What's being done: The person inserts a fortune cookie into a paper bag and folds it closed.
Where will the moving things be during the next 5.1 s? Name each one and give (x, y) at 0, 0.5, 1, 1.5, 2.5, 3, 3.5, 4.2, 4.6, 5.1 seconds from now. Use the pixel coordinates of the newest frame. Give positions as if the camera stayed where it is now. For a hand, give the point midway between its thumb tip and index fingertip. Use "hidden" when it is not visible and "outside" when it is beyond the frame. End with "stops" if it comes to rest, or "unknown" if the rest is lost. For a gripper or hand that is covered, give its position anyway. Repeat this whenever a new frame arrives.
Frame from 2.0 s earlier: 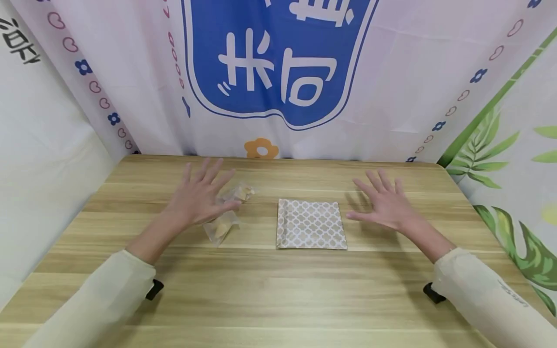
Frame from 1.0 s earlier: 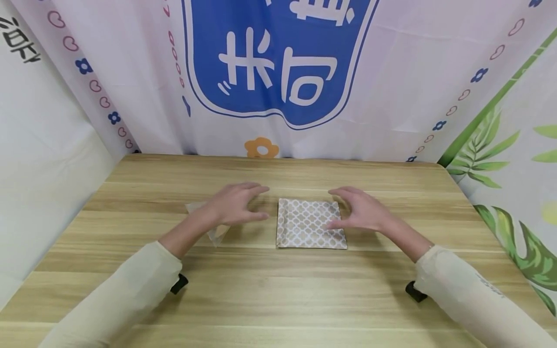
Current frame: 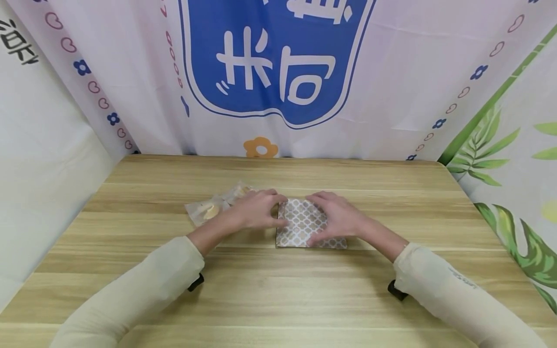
left hand: (281, 211) (285, 214) (274, 213) (269, 216) (273, 216) (276, 211) (277, 206) (276, 207) stops

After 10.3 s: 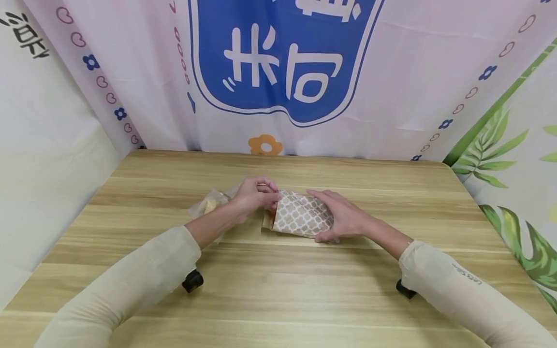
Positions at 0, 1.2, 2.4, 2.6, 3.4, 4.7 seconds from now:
left hand: (272, 195) (271, 190) (271, 188) (271, 188) (246, 177) (245, 189)

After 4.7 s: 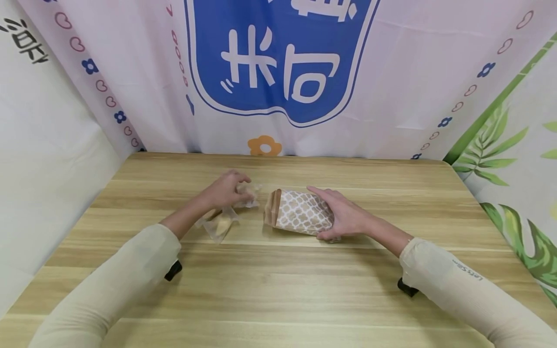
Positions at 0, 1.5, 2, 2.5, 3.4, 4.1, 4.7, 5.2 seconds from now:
wrapped fortune cookie: (247, 194) (248, 195) (248, 196) (249, 195) (252, 192) (258, 194) (267, 200) (270, 202)
left hand: (245, 190) (242, 196) (244, 197) (243, 196) (245, 194) (248, 196) (258, 202) (266, 204)

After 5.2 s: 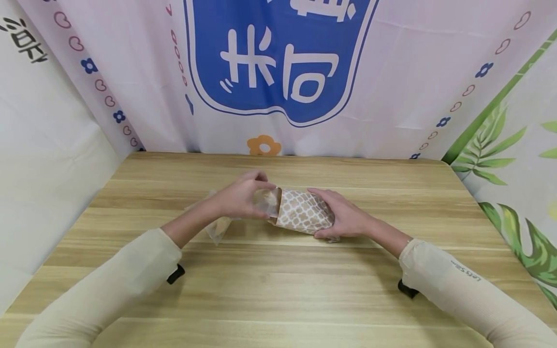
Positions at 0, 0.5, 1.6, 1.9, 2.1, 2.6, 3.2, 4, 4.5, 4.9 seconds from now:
left hand: (265, 204) (270, 211) (265, 207) (269, 208) (272, 207) (265, 201) (257, 200) (235, 208) (227, 207) (228, 201)

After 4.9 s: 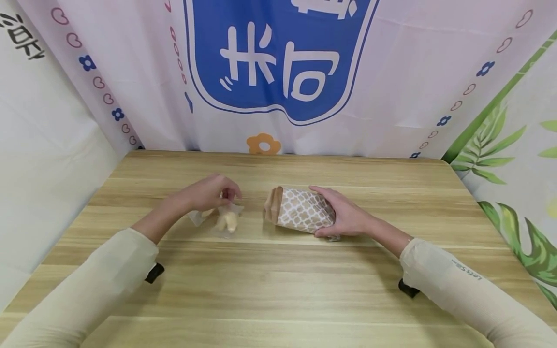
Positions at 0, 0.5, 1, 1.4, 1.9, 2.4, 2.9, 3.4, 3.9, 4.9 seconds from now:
wrapped fortune cookie: (229, 219) (232, 215) (232, 215) (234, 214) (234, 213) (233, 211) (231, 211) (232, 209) (238, 208) (251, 199)
left hand: (228, 200) (227, 192) (223, 202) (229, 216) (230, 216) (228, 210) (223, 212) (223, 207) (227, 206) (240, 198)

